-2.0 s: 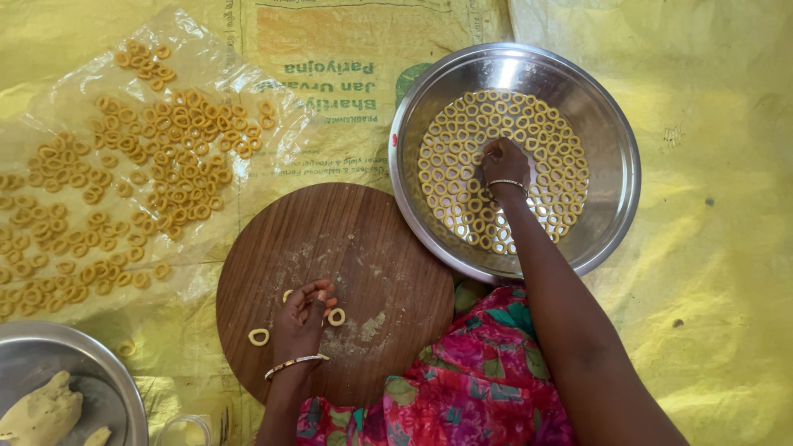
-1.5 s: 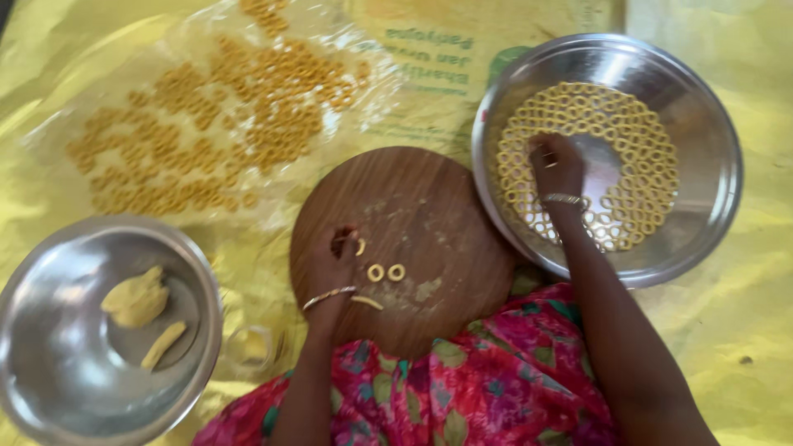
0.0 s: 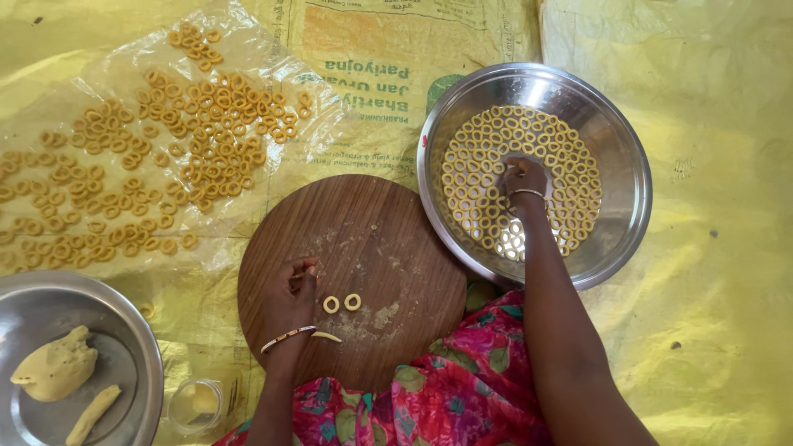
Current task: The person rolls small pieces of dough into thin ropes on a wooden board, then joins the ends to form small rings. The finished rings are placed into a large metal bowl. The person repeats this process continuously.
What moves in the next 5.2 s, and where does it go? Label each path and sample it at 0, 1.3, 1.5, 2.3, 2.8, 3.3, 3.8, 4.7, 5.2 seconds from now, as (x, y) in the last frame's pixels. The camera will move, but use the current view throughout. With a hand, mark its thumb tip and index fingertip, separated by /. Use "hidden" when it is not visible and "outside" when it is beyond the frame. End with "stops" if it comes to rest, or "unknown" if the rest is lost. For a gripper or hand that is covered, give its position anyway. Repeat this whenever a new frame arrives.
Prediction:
small dough ring: (331, 304) (331, 304) (331, 304) (331, 304) (331, 304) (331, 304) (331, 304) (331, 304) (349, 267)
left hand: (313, 268)/(314, 262) (308, 264)/(311, 258) (302, 260)/(303, 252) (297, 271)/(299, 263) (306, 272)/(306, 264) (307, 272)/(308, 264) (306, 272)/(308, 264) (301, 260)/(301, 255) (301, 266)/(301, 259)
right hand: (512, 173)/(510, 160) (513, 157)/(512, 154) (413, 234)/(409, 214) (458, 175)/(460, 169) (520, 160)/(524, 156) (515, 160)/(519, 157) (515, 162)/(520, 159) (350, 278)/(344, 270) (360, 256)/(359, 250)

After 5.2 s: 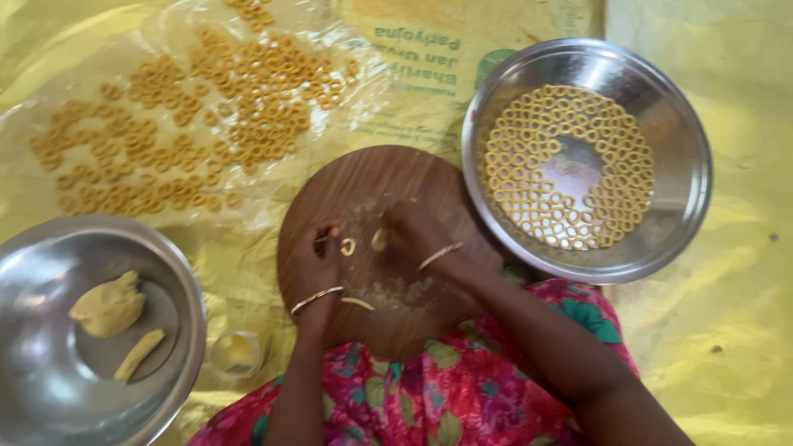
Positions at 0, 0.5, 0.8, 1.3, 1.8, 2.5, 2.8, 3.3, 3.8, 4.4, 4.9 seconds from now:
left hand: (334, 234)/(334, 228) (338, 234)/(339, 228) (340, 232)/(340, 227) (340, 231)/(339, 226) (332, 229)/(333, 224) (318, 218)/(318, 212) (321, 223)/(321, 217) (333, 228)/(334, 223) (336, 227)/(337, 223) (334, 228)/(333, 222) (320, 251)/(314, 245)
right hand: (390, 231)/(390, 225) (554, 172)/(555, 167) (551, 169)/(555, 167) (557, 170)/(558, 163) (560, 165)/(564, 157) (354, 236)/(358, 229) (493, 160)/(494, 152) (569, 174)/(570, 171) (569, 171)/(570, 170) (581, 174)/(580, 171) (552, 165)/(549, 158)

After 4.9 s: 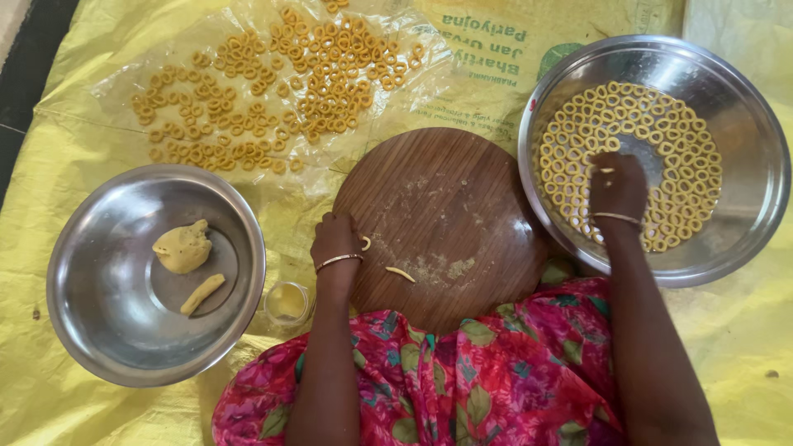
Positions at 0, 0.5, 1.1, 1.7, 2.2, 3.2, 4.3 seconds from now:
large steel bowl of dough rings: (653, 161) (653, 161) (653, 161) (653, 161) (653, 161) (653, 161) (614, 167)
small dough ring: (364, 243) (393, 223) (419, 226) hidden hidden hidden hidden
left hand: (357, 234)/(352, 228) (388, 222)/(381, 217) (415, 228)/(407, 214) (387, 220)/(390, 216) (395, 220)/(397, 217) (397, 220)/(399, 217) (369, 203)/(374, 200)
right hand: (598, 173)/(596, 165) (440, 231)/(435, 218) (429, 227)/(424, 219) (621, 181)/(622, 175) (617, 193)/(619, 189) (624, 193)/(617, 189) (549, 258)/(560, 246)

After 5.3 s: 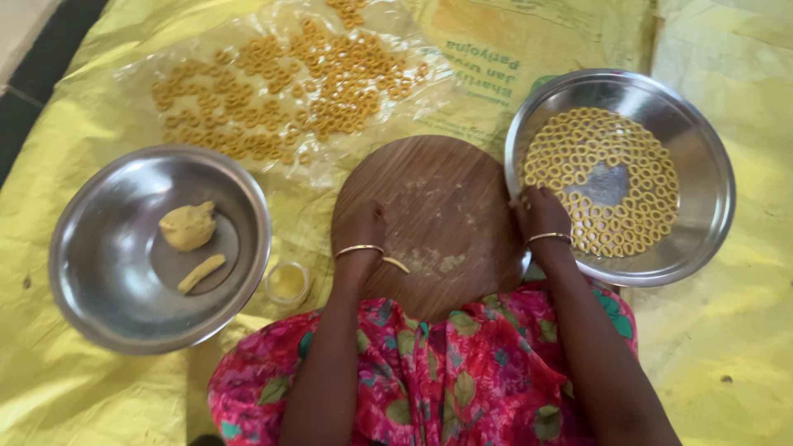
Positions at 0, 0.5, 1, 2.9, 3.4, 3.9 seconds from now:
large steel bowl of dough rings: (619, 177) (605, 171) stops
thin short dough rope: (395, 263) (406, 253) (436, 236) hidden hidden hidden
thick dough strip: (201, 273) (201, 273) (201, 273) (428, 248) stops
left hand: (382, 220)/(382, 216) (390, 247)/(395, 231) (371, 236)/(376, 221) unknown
right hand: (514, 202)/(525, 198) (420, 249)/(416, 237) (441, 235)/(430, 229) (449, 219)/(439, 221) stops

